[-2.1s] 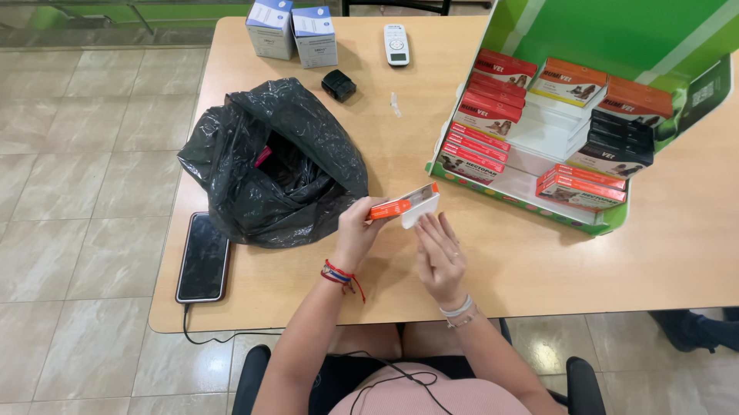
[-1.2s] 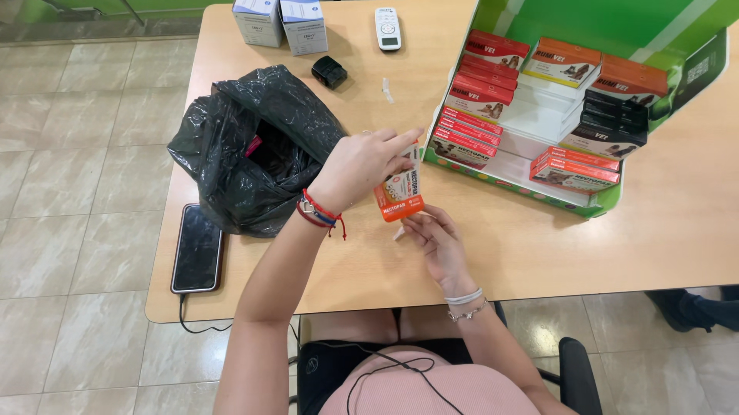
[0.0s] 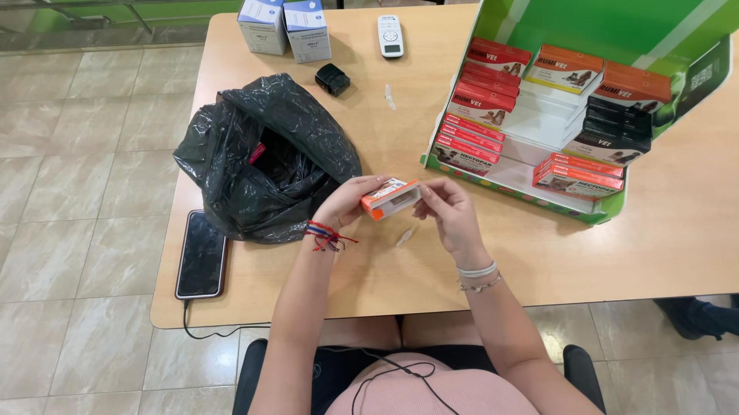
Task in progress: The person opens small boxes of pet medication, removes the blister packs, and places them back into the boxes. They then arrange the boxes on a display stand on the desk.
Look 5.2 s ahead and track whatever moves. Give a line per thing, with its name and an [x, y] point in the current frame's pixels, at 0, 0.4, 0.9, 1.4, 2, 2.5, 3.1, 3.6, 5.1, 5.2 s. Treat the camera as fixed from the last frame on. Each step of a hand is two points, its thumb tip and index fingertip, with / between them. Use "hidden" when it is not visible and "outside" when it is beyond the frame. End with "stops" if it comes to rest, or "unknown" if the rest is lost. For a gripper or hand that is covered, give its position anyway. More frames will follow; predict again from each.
orange and white medication box: [390, 198] [386, 209] [392, 189] [395, 190] [400, 175] [395, 163] [447, 210] [469, 200] [481, 219] [481, 219]
black plastic bag: [268, 159] [268, 159] [268, 159] [268, 159] [268, 159] [268, 159] [268, 159] [266, 156] [261, 133] [261, 133]
left hand: [386, 177]/[394, 179] [396, 188]/[403, 189] [379, 176]/[385, 173] [381, 179]/[386, 175] [397, 142]/[409, 119] [395, 135]/[403, 112] [417, 186]/[419, 177] [367, 197]/[360, 167] [385, 230]/[392, 217] [388, 229]/[388, 216]
right hand: [422, 189]/[417, 184] [409, 202]/[414, 196] [387, 227]/[390, 205] [380, 231]/[373, 213] [431, 254]/[423, 236] [440, 246]/[440, 227] [422, 237]/[487, 187] [458, 220]/[488, 179] [407, 240]/[406, 237] [408, 238]/[404, 235]

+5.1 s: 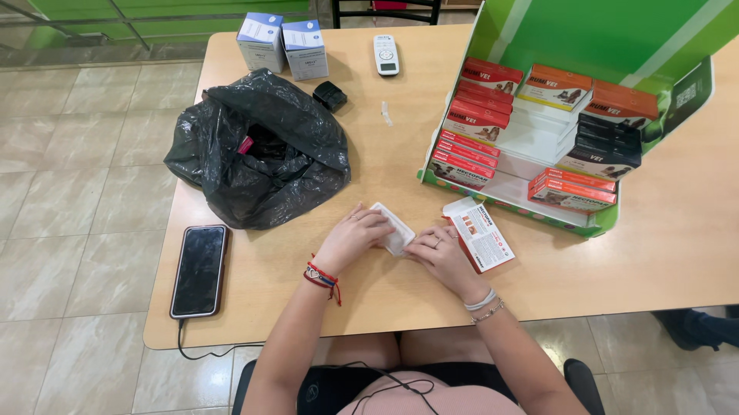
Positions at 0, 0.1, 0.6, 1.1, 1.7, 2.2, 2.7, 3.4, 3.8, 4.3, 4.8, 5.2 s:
orange and white medication box: [480, 235] [480, 235] [480, 235] [480, 235] [472, 234] [453, 243] [434, 245] [453, 241] stops
white plastic blister tray: [391, 228] [390, 228] [362, 216] [360, 243] [337, 240] [360, 252] [368, 248] [370, 252] [370, 252] [381, 250] stops
small clear pipette: hidden [404, 252] [421, 232] [431, 246] [421, 253] stops
left hand: [384, 245]/[390, 231] [386, 244]/[387, 230] [370, 226]/[356, 224] [380, 248]/[354, 234] [354, 264]/[355, 241] [383, 271]/[374, 246] [389, 264]/[382, 239] [353, 262]/[327, 232] [355, 269]/[332, 240] [394, 260]/[367, 259] [386, 274]/[370, 264] [378, 263]/[370, 261]
right hand: [406, 255]/[405, 252] [407, 253]/[404, 250] [428, 240]/[428, 236] [439, 240]/[434, 241] [469, 243]/[463, 228] [446, 258]/[449, 239] [427, 262]/[430, 241] [460, 260]/[470, 229] [458, 270]/[480, 237] [461, 270]/[481, 236] [462, 268]/[479, 238] [436, 259]/[440, 240]

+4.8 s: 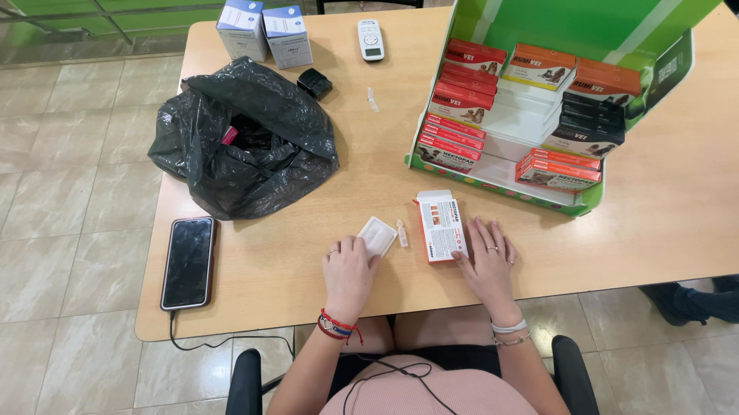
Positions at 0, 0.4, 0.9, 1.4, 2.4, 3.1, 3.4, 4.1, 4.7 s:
orange and white medication box: [441, 227] [441, 227] [441, 227] [441, 227] [438, 224] [418, 257] [415, 257] [419, 260] [425, 259]
white plastic blister tray: [374, 240] [371, 236] [341, 238] [360, 240] [358, 236] [356, 228] [358, 233] [361, 238] [362, 241]
small clear pipette: [402, 234] [402, 234] [389, 234] [322, 247] [334, 241] [339, 238] [342, 242] [341, 248] [334, 256]
left hand: [377, 261]/[360, 252] [368, 250]/[359, 249] [331, 249]/[345, 235] [352, 249]/[367, 239] [348, 245]/[364, 235] [359, 244]/[363, 232] [362, 247]/[364, 236] [365, 253]/[365, 237] [376, 270]/[371, 246]
right hand: [451, 252]/[468, 222] [425, 245]/[428, 225] [402, 247]/[401, 217] [360, 258]/[360, 221] [419, 249]/[453, 212] [425, 291]/[421, 244] [423, 294]/[418, 246] [427, 294]/[419, 248] [431, 290]/[423, 248]

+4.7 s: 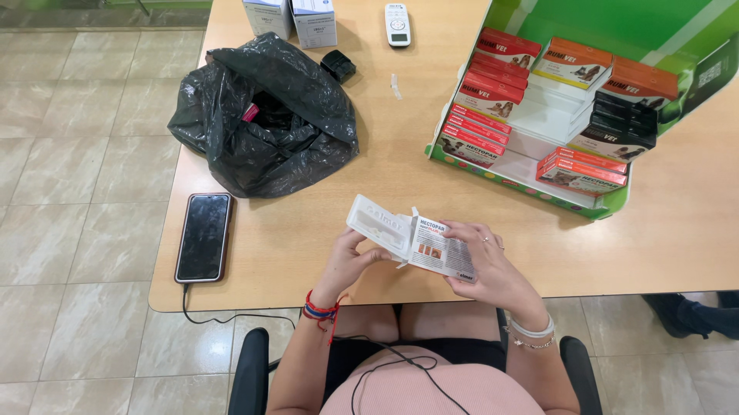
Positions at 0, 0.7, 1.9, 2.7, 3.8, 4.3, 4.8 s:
orange and white medication box: [443, 248] [442, 249] [406, 242] [414, 252] [409, 245] [412, 245] [414, 215]
left hand: [392, 256]/[389, 232] [396, 239]/[357, 193] [390, 242]/[366, 224] [396, 252]/[391, 223] [393, 243]/[387, 212] [392, 241]/[394, 221] [408, 249]/[416, 248]
right hand: [448, 280]/[443, 237] [445, 282]/[440, 239] [413, 265]/[440, 223] [426, 250]/[430, 225] [415, 223]/[414, 220] [418, 233]/[415, 225] [439, 221]/[442, 204]

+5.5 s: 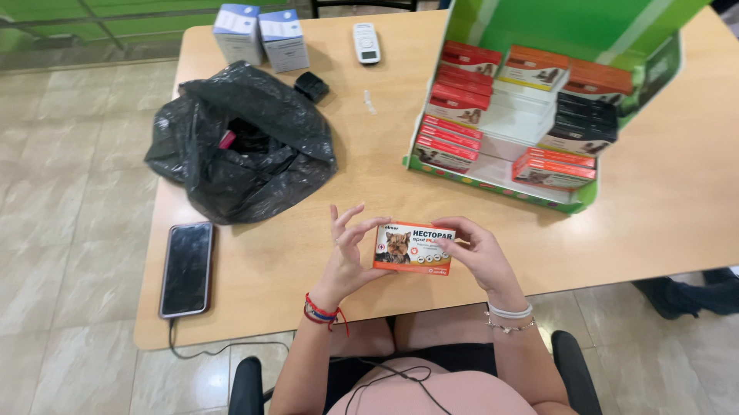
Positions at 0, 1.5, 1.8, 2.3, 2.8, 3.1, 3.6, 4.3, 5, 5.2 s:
orange and white medication box: [413, 248] [555, 166] [561, 186] stops
purple and white medication box: hidden hidden hidden hidden hidden hidden hidden [220, 128] [387, 207] [383, 208]
left hand: [402, 271]/[370, 227] [412, 252]/[376, 222] [380, 231]/[344, 206] [269, 158]/[274, 144] [243, 180]/[229, 166] [241, 176]/[242, 156] [238, 160]/[231, 160] [180, 144]/[176, 146] [358, 228]/[349, 229] [391, 239]/[364, 225]
right hand: [433, 243]/[432, 221] [551, 183]/[561, 176] [489, 200]/[501, 183] [383, 244]/[383, 226] [377, 242]/[378, 225] [377, 240]/[379, 225] [380, 238]/[379, 224] [383, 236]/[383, 221] [395, 230]/[403, 210] [412, 216]/[421, 193]

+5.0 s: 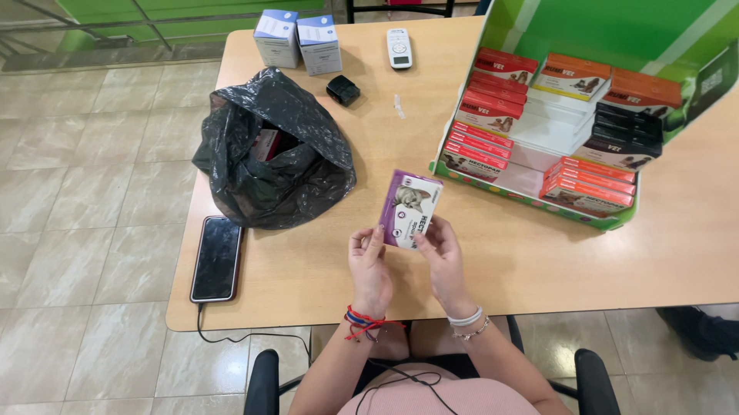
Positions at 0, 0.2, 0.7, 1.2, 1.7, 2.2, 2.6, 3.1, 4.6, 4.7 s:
purple and white medication box: [409, 210] [405, 211] [404, 232] [419, 233] [419, 241] [413, 248] [411, 258] [402, 254] [410, 254] [412, 253]
left hand: [379, 228]/[370, 229] [411, 242]/[385, 226] [438, 249]/[406, 224] [390, 245]/[379, 237] [395, 252]/[385, 240] [390, 257]/[376, 246] [388, 261]/[384, 237] [424, 290]/[428, 225] [417, 266]/[384, 241] [420, 266]/[387, 239]
right hand: [416, 233]/[424, 214] [433, 219]/[444, 198] [418, 229]/[437, 204] [438, 231]/[447, 210] [440, 241]/[446, 220] [431, 250]/[436, 229] [423, 275]/[412, 231] [421, 263]/[411, 219] [419, 259]/[422, 244] [423, 258]/[428, 242]

